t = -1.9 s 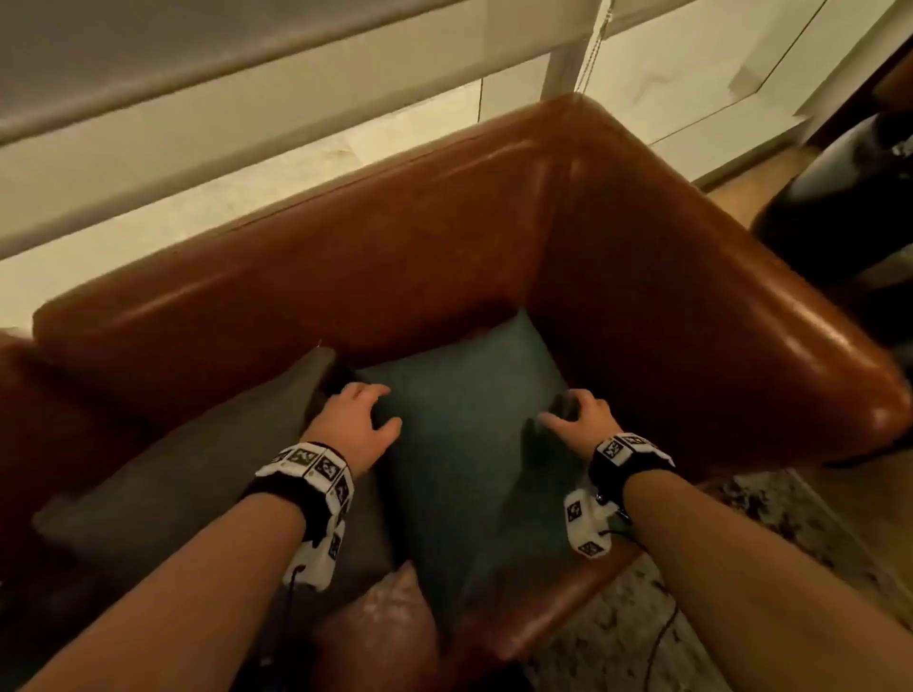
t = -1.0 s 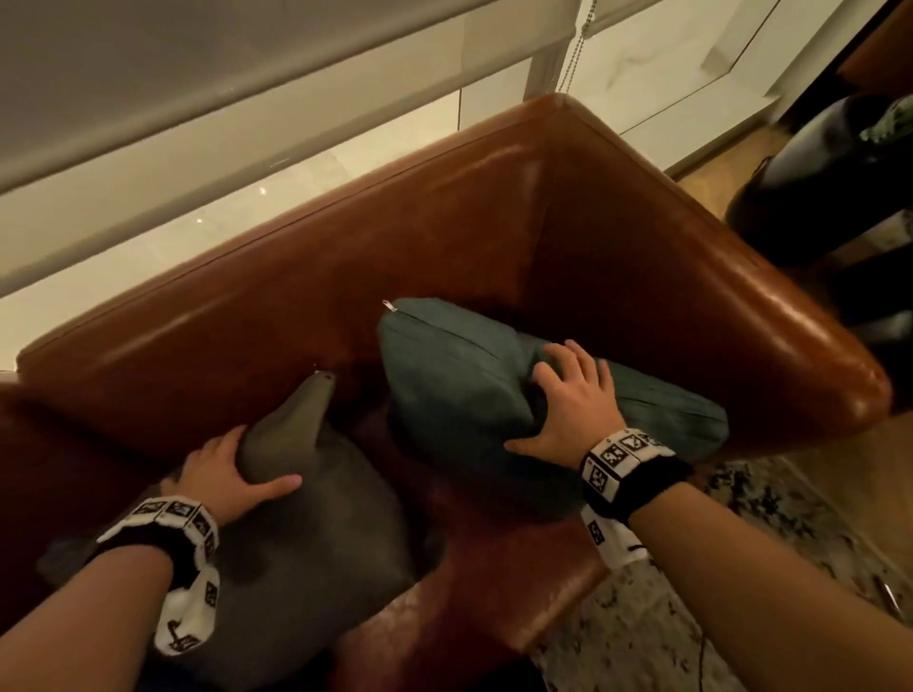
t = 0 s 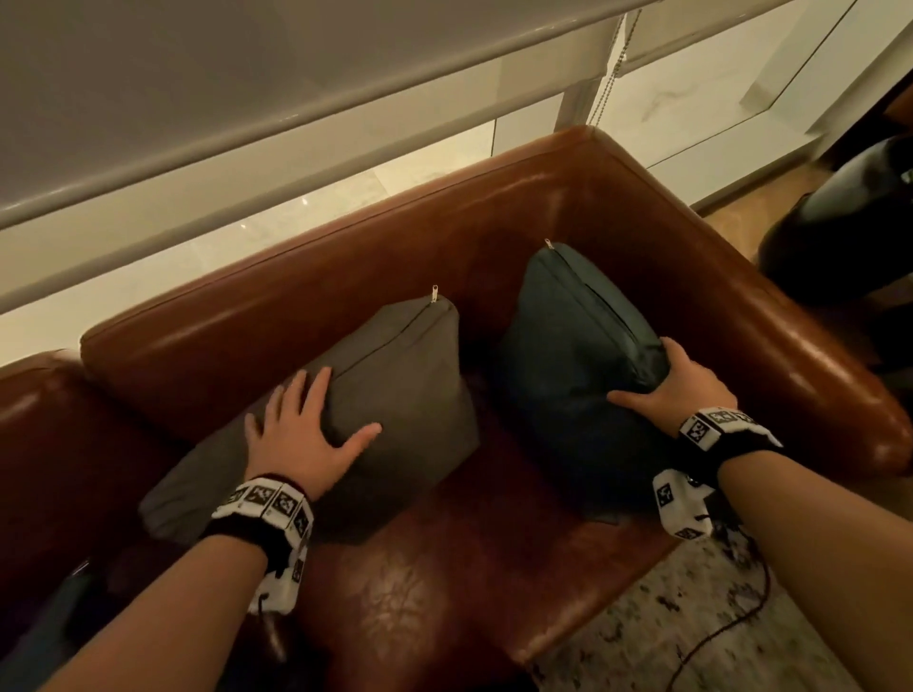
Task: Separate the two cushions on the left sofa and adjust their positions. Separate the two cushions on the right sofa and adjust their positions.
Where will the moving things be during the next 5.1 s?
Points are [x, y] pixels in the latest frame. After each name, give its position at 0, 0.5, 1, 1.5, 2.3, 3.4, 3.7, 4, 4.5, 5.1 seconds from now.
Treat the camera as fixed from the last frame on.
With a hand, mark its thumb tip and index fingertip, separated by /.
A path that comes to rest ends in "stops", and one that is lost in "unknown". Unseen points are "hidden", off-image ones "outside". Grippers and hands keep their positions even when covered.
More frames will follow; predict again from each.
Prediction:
green cushion: [585, 385] [597, 404] [576, 439] hidden hidden hidden hidden hidden hidden hidden
gray cushion: [345, 428] [349, 432] [339, 437] [356, 397] [356, 397] [356, 397] [356, 397] [356, 397] [356, 397] hidden
green cushion: [40, 639] [40, 639] [40, 639] outside outside outside outside outside outside outside
left hand: [377, 428]/[326, 366] [354, 456]/[336, 362] [310, 473]/[274, 385] outside outside outside outside outside outside outside
right hand: [607, 394]/[661, 339] [626, 406]/[677, 353] [517, 404]/[512, 313] outside outside outside outside outside outside outside

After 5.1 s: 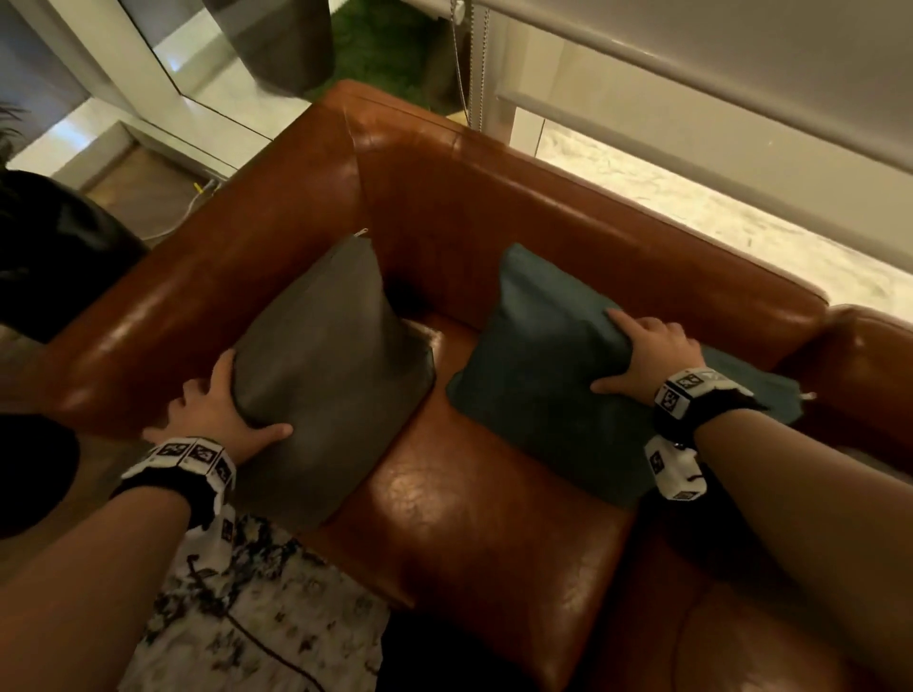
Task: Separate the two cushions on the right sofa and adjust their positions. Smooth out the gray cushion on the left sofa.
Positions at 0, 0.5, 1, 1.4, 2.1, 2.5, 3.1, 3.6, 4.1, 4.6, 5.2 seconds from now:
green cushion: [592, 378] [538, 336] stops
gray cushion: [325, 382] [285, 404] [265, 405] [285, 392] [300, 395] [282, 393] [274, 398] [283, 389] [285, 392] [282, 392] [294, 374]
left hand: [295, 425]/[235, 349] [211, 417]/[165, 390] [200, 418]/[162, 397] [139, 481]/[128, 485] [147, 464]/[150, 447] [113, 482]/[123, 463] [196, 417]/[109, 419] [206, 414]/[160, 389] [225, 405]/[184, 378] [282, 446]/[246, 412] [259, 348]/[224, 320]
right hand: [592, 384]/[610, 308] [462, 349]/[462, 283] [237, 379]/[208, 350] [365, 271]/[365, 279] [357, 264]/[362, 254] [354, 236]/[357, 246] [300, 280]/[294, 247] [298, 291]/[282, 257] [310, 314]/[291, 275] [386, 334]/[398, 307] [341, 312]/[353, 273]

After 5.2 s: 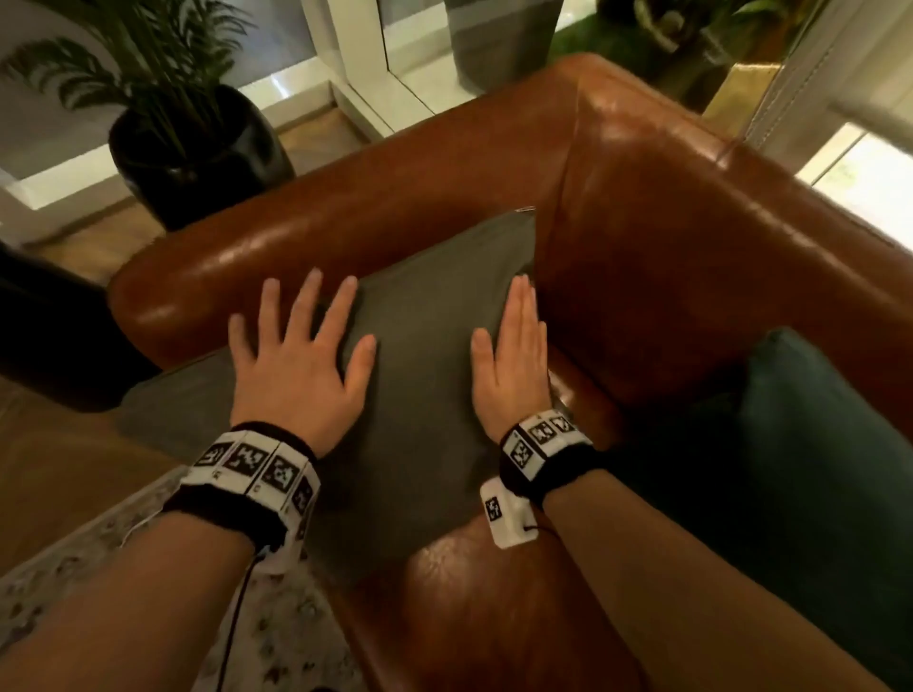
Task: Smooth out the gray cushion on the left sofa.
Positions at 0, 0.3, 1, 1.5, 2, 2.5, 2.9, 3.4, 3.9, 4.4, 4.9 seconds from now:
gray cushion: [399, 392] [387, 392] [381, 388] [395, 388] [394, 391] [380, 397] [376, 410] [359, 424] [354, 435] [357, 435] [336, 440]
left hand: [370, 338]/[343, 284] [353, 354]/[330, 303] [348, 350]/[328, 300] [387, 335]/[356, 285] [383, 331]/[351, 280] [271, 405]/[242, 353] [241, 472]/[251, 459] [212, 447]/[210, 436] [183, 454]/[171, 442] [158, 430]/[163, 432] [155, 435]/[110, 413]
right hand: [490, 329]/[521, 282] [528, 283]/[519, 290] [396, 351]/[407, 285] [456, 355]/[474, 301] [551, 386]/[561, 369] [474, 305]/[476, 253] [242, 380]/[253, 359] [184, 384]/[193, 353] [163, 374]/[173, 346] [131, 378]/[162, 373] [297, 342]/[294, 301]

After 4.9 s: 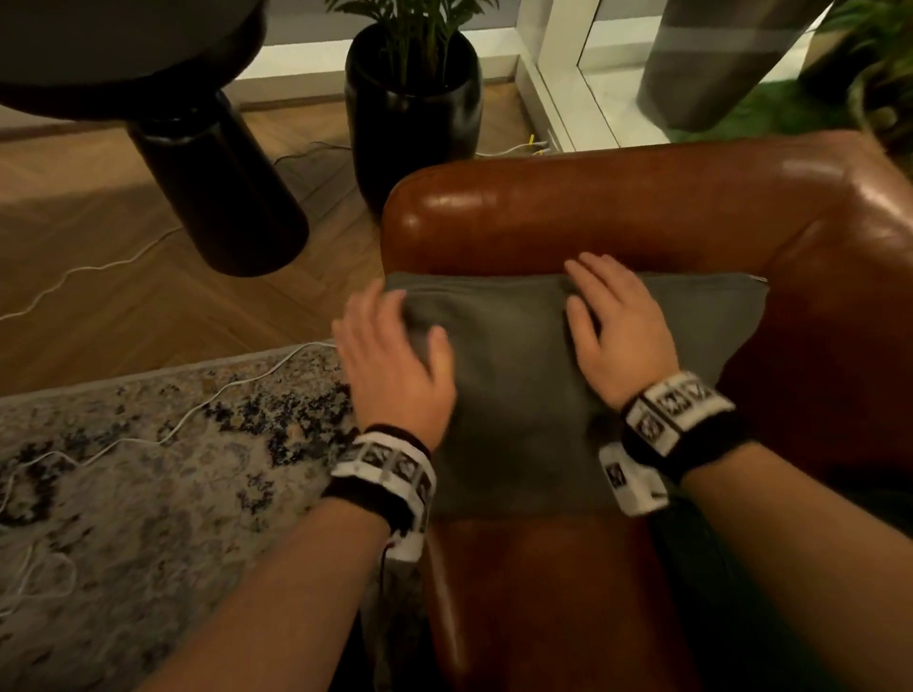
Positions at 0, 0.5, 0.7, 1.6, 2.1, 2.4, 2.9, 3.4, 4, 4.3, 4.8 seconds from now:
gray cushion: [549, 388] [558, 383] [559, 378] [556, 373] [558, 388] [555, 386] [547, 388] [559, 383] [574, 380] [575, 379] [594, 386]
left hand: [442, 325]/[407, 294] [472, 367]/[460, 308] [552, 447]/[569, 399] [438, 552]/[502, 516] [504, 330]/[488, 280] [560, 319]/[551, 277] [398, 286]/[402, 317] [407, 312]/[405, 312] [567, 324]/[551, 286] [466, 306]/[439, 285] [542, 319]/[531, 281]
right hand: [570, 297]/[569, 261] [644, 358]/[667, 308] [584, 438]/[589, 391] [612, 517]/[608, 470] [714, 314]/[721, 274] [580, 330]/[573, 287] [713, 343]/[713, 339] [764, 283]/[738, 299] [589, 325]/[576, 283] [745, 258]/[750, 232] [757, 304]/[764, 272]

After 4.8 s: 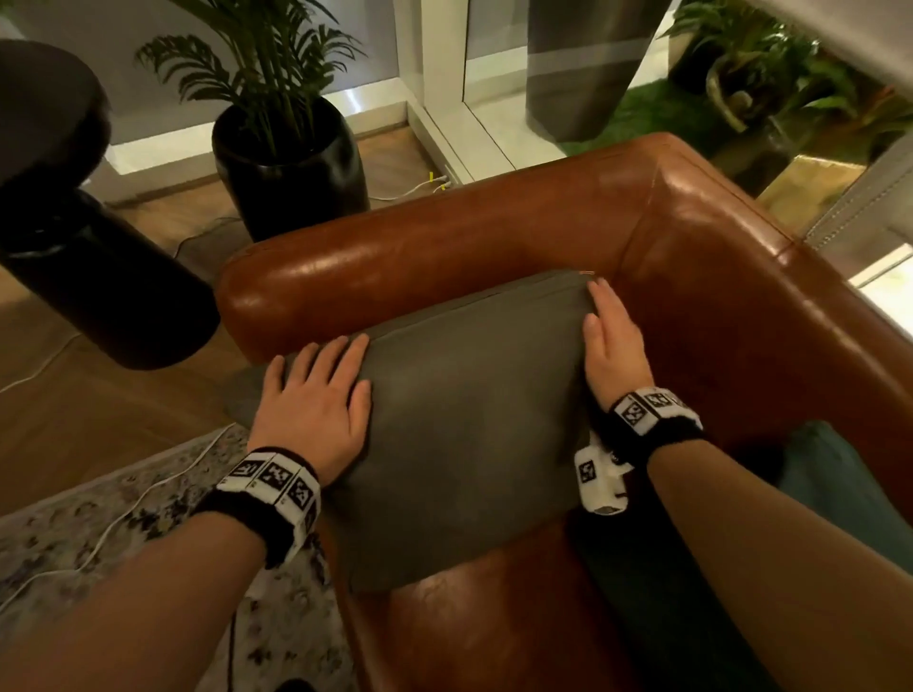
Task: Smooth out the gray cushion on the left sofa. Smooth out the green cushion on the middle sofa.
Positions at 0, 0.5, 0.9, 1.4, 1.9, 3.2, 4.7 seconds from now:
green cushion: [763, 564] [763, 564] [763, 564] [763, 564] [763, 564] [763, 564] outside
gray cushion: [456, 428] [468, 423] [465, 420] [441, 426] [438, 429] [656, 456] [656, 456]
left hand: [368, 380]/[363, 340] [421, 325]/[415, 323] [412, 319]/[414, 323] [252, 433]/[258, 426] [225, 417]/[237, 419] [384, 358]/[371, 313] [783, 465]/[783, 469]
right hand: [588, 315]/[593, 283] [598, 356]/[598, 361] [590, 319]/[591, 327] [587, 293]/[579, 294] [606, 286]/[608, 290] [639, 331]/[645, 302] outside

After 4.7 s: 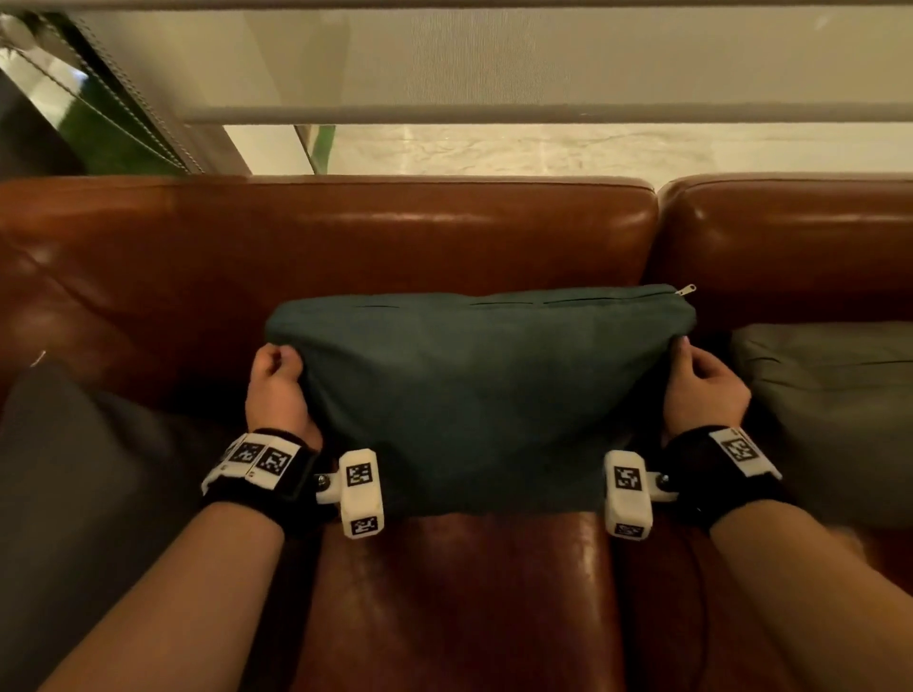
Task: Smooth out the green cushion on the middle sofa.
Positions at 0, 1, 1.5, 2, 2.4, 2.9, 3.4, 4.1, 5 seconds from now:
left hand: [298, 343]/[309, 340] [275, 335]/[299, 334] [508, 346]/[508, 302] [352, 354]/[330, 346] [375, 390]/[317, 358] [485, 441]/[479, 377] [458, 464]/[444, 408] [434, 538]/[469, 487] [460, 502]/[470, 455]
right hand: [680, 338]/[666, 340] [671, 331]/[634, 344] [521, 344]/[522, 301] [617, 384]/[655, 389] [545, 435]/[623, 386] [485, 433]/[500, 379] [532, 468]/[553, 422] [540, 535]/[502, 507] [492, 491]/[473, 451]

